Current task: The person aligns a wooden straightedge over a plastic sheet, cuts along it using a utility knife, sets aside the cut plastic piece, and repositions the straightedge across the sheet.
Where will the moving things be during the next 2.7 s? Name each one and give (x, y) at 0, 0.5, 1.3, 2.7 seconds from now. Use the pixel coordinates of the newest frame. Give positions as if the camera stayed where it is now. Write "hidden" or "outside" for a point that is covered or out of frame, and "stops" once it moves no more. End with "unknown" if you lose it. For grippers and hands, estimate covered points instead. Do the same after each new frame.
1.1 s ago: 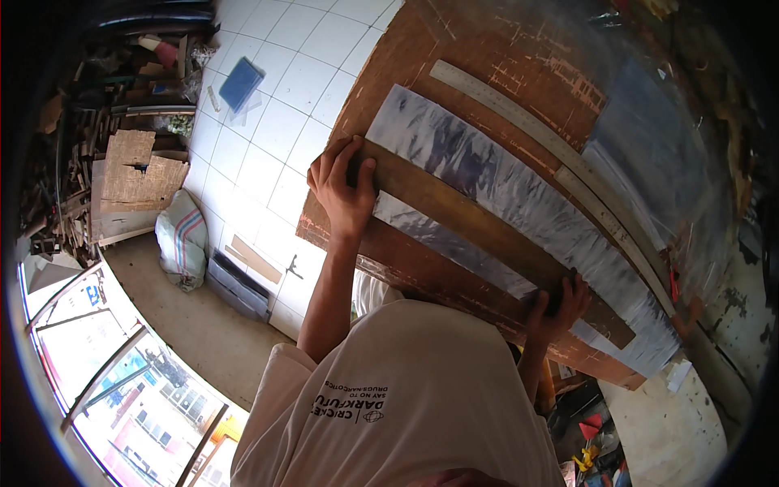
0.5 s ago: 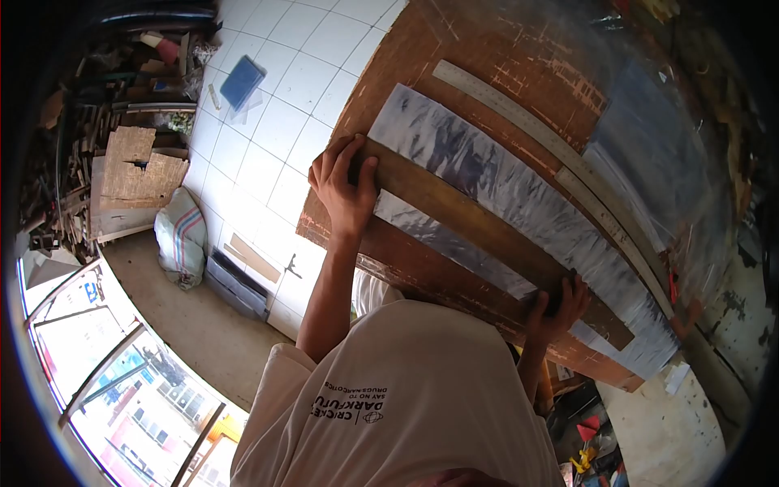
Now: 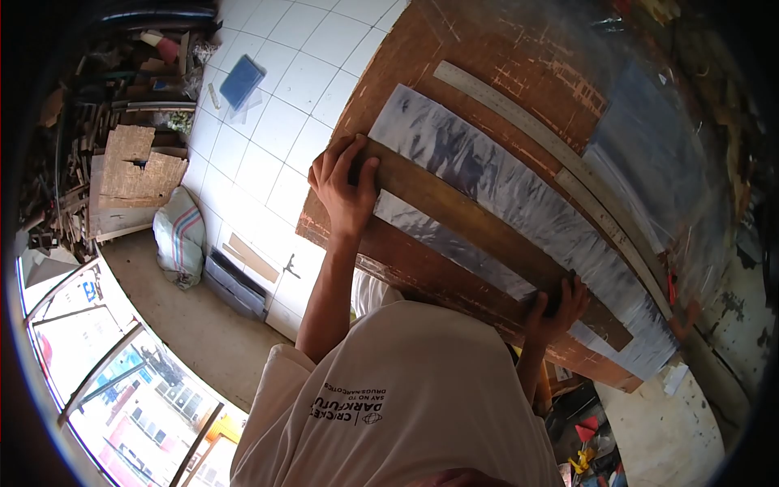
long brown wooden straightedge: (489, 231) (490, 232) (527, 257) (539, 268)

